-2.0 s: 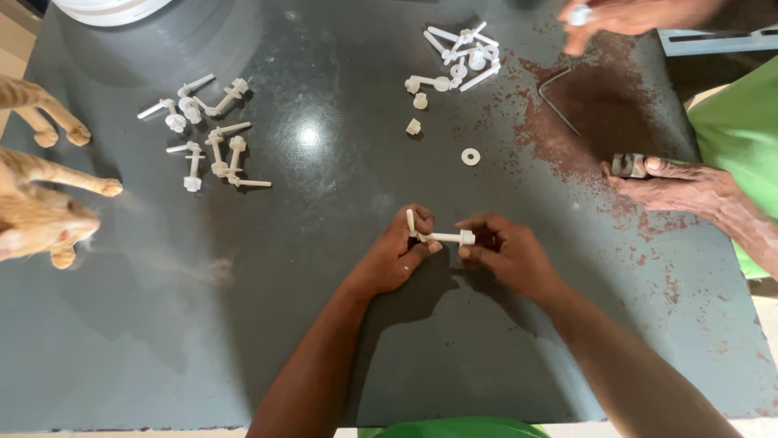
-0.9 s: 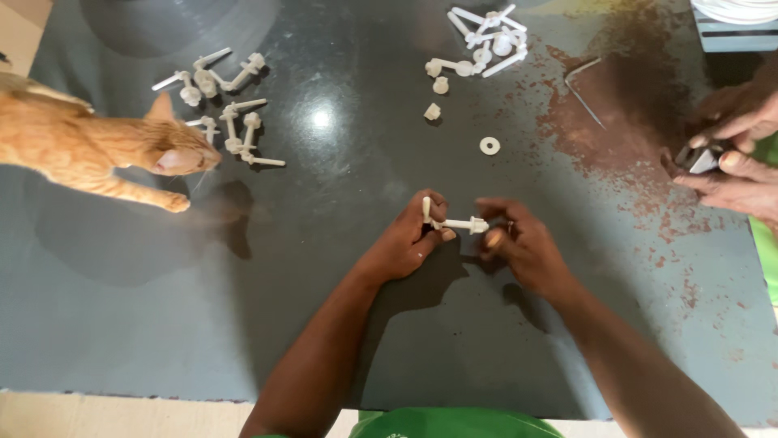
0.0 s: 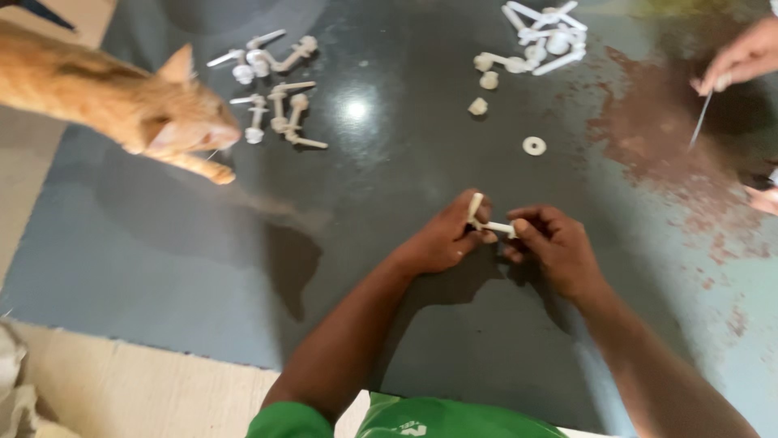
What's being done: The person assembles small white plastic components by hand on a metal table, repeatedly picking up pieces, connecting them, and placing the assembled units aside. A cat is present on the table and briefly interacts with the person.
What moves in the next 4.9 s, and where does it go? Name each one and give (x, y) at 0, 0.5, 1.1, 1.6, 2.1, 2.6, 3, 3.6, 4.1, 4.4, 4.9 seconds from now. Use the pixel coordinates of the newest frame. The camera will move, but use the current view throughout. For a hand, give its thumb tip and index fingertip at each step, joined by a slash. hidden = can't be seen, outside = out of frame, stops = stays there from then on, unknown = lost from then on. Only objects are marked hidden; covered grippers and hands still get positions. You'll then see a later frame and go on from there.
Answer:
white plastic hinge bolt: (486, 225) (491, 223) (495, 221) (495, 220) (494, 222) (499, 221) (503, 213) (417, 166) (243, 148) stops
white plastic nut: (514, 230) (521, 234) (516, 237) (519, 232) (516, 235) (522, 233) (526, 224) (373, 181) (261, 150) stops
white plastic hinge bolt: (509, 63) (509, 63) (509, 63) (509, 63) (509, 63) (509, 63) (509, 63) (509, 63) (509, 63) (488, 79) (450, 106)
white plastic nut: (489, 80) (489, 80) (489, 80) (489, 80) (489, 80) (489, 80) (489, 80) (489, 80) (489, 80) (484, 85) (475, 93)
white plastic nut: (483, 62) (483, 62) (483, 62) (483, 62) (483, 62) (483, 62) (483, 62) (483, 62) (483, 62) (484, 68) (486, 79)
left hand: (489, 236)/(482, 215) (492, 231)/(482, 217) (493, 234)/(487, 219) (495, 234)/(490, 218) (496, 234)/(489, 218) (495, 236)/(492, 218) (498, 228)/(495, 213) (423, 186)/(407, 171) (400, 140)/(375, 111) (497, 84)/(504, 63) (519, 54)/(526, 40)
right hand: (518, 224)/(511, 220) (510, 244)/(515, 224) (509, 215)/(498, 212) (513, 212)/(508, 216) (513, 215)/(510, 208) (526, 218)/(522, 208) (525, 230)/(531, 212) (534, 209)/(520, 207) (510, 210)/(515, 189) (515, 165)/(507, 136) (533, 179)/(519, 152)

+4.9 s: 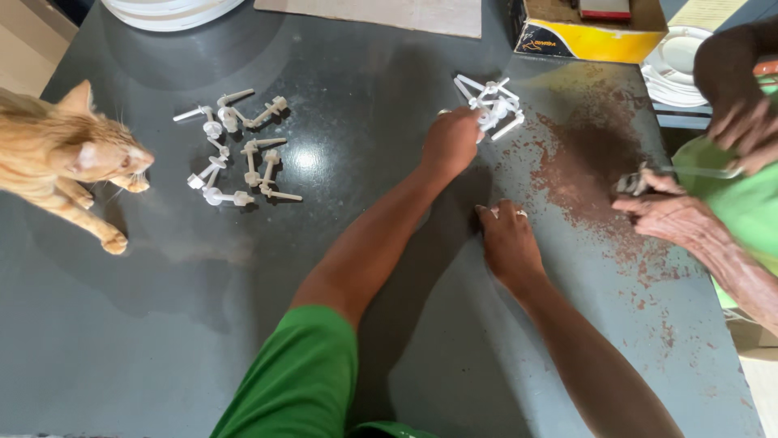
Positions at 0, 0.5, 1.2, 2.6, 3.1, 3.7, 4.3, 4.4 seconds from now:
white plastic hinge bolt: (415, 167) (387, 189) (423, 216) (450, 250) stops
white plastic washer: hidden hidden (470, 214) (484, 260) stops
white plastic nut: (439, 156) (435, 163) (468, 255) (491, 260) stops
left hand: (478, 126)/(483, 116) (393, 189)/(382, 174) (416, 213)/(415, 204) (452, 246)/(440, 239) (457, 251)/(444, 243) (448, 248)/(438, 240) stops
right hand: (496, 230)/(482, 207) (445, 164)/(447, 146) (462, 225)/(466, 203) (488, 266)/(495, 251) (492, 256)/(483, 269) (504, 284)/(501, 254) (515, 280)/(504, 246) (499, 309)/(489, 311)

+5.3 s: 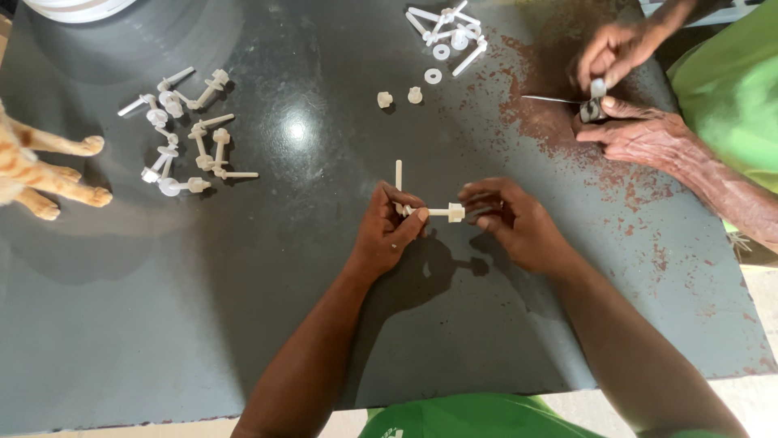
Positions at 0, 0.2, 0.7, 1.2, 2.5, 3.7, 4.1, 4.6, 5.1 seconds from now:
white plastic hinge bolt: (421, 212) (422, 213) (423, 212) (424, 213) (427, 230) (222, 210) (217, 219) stops
white plastic washer: (450, 212) (451, 214) (449, 214) (450, 215) (447, 237) hidden hidden hidden hidden
white plastic nut: (457, 212) (458, 214) (458, 214) (457, 215) (450, 241) (196, 201) (195, 211) stops
white plastic hinge bolt: (470, 57) (470, 57) (470, 57) (470, 57) (470, 57) (437, 48) (450, 114) (354, 180) (348, 177)
white plastic nut: (415, 95) (415, 95) (415, 95) (415, 95) (415, 95) (415, 95) (415, 95) (415, 95) (410, 162)
white plastic washer: (433, 75) (433, 75) (433, 75) (433, 75) (433, 75) (433, 75) (433, 75) (414, 88) (436, 132)
left hand: (420, 214)/(408, 204) (422, 215)/(409, 205) (422, 215)/(411, 205) (423, 216)/(410, 205) (426, 224)/(418, 223) (249, 217)/(253, 208) (345, 199)/(334, 181) (362, 168)/(368, 170) (360, 169)/(361, 167)
right hand: (488, 225)/(477, 199) (492, 254)/(477, 261) (500, 219)/(476, 200) (494, 254)/(464, 259) (450, 218)/(440, 226) (448, 108)/(427, 69) (444, 132)/(442, 125) (430, 116)/(414, 88) (413, 184)/(413, 178)

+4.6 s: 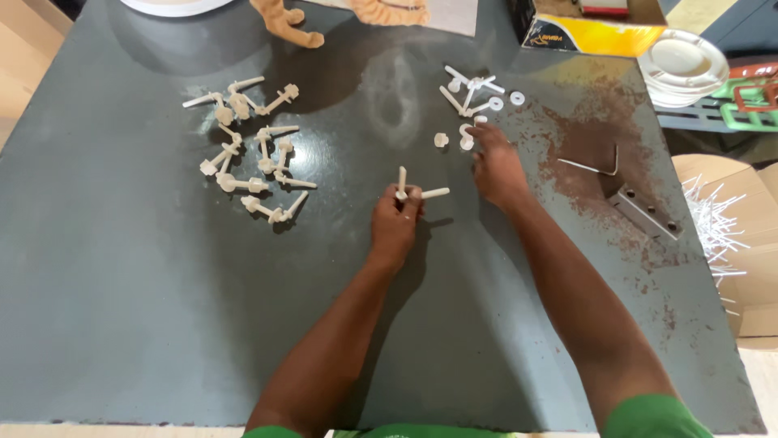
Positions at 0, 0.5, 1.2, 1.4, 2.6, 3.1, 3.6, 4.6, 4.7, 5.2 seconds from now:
white plastic hinge bolt: (416, 195) (412, 191) (424, 199) (436, 208) (454, 218) (461, 225) (454, 219) (428, 211) (413, 204) (343, 199)
white plastic nut: (466, 142) (454, 192) (471, 208) (471, 200) (492, 214) (490, 226) (483, 218) (448, 207) (430, 202) (303, 180)
white plastic washer: (467, 129) (479, 171) stops
left hand: (415, 188)/(417, 192) (414, 189)/(414, 187) (425, 195)/(427, 197) (433, 203)/(430, 205) (448, 217)/(442, 216) (454, 222)/(447, 219) (449, 217)/(442, 217) (423, 209)/(415, 208) (407, 205)/(400, 202) (313, 215)/(312, 189)
right hand: (478, 155)/(470, 128) (455, 211)/(455, 206) (465, 208)/(464, 203) (471, 204)/(467, 192) (496, 219)/(494, 210) (498, 221)/(492, 243) (542, 217)/(516, 226) (503, 252)/(496, 219) (500, 248)/(495, 219) (499, 222)/(488, 209)

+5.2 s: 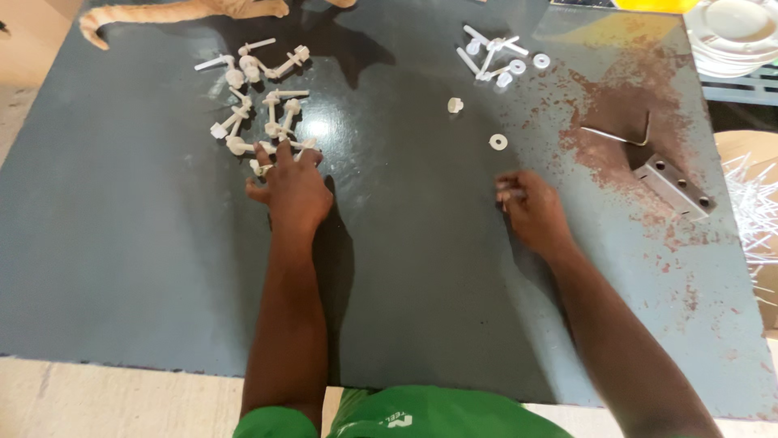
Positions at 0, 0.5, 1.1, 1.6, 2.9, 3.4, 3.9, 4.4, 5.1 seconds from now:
white plastic hinge bolt: (349, 171) (283, 166) stops
white plastic hinge bolt: (478, 73) (468, 67) (421, 181) (420, 184) (461, 208) (473, 206) (479, 209) (482, 212) (482, 205)
white plastic washer: (497, 141) (497, 141) (489, 171) (482, 195) (464, 202) hidden hidden hidden hidden
white plastic nut: (503, 79) hidden hidden hidden hidden (509, 213) (509, 216) (506, 219) (505, 212)
left hand: (319, 187)/(318, 161) (426, 185)/(414, 177) (419, 163)/(421, 154) (431, 184)/(428, 180) (470, 210)/(455, 196) (456, 209)/(458, 205) (462, 214)/(462, 209) (467, 218)/(468, 215) (459, 210)/(465, 209)
right hand: (513, 197)/(502, 182) (484, 104)/(470, 74) (453, 153)/(451, 138) (486, 201)/(480, 189) (468, 218)/(463, 193) (515, 219)/(511, 205) (516, 219)/(517, 212) (507, 227)/(509, 212) (539, 206)/(522, 210)

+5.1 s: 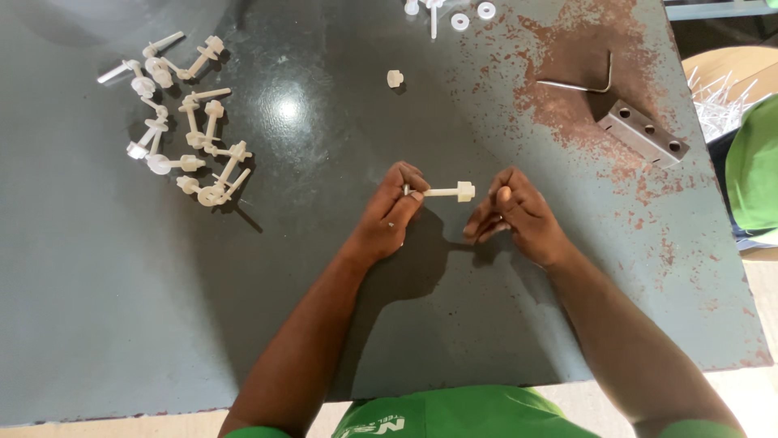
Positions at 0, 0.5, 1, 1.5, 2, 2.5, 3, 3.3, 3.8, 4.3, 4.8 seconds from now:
white plastic nut: (466, 191) (468, 196) (459, 189) (468, 204) (467, 207) (467, 206) (466, 208) (465, 207) (464, 206) stops
right hand: (500, 180)/(484, 185) (502, 191)/(475, 226) (502, 187)/(505, 173) (474, 226)/(480, 192) (468, 210)/(459, 205) (474, 192)/(466, 184) (466, 224)/(468, 200) (458, 228)/(460, 199) (465, 209)/(465, 177) (462, 213)/(471, 178) (467, 227)/(477, 184)

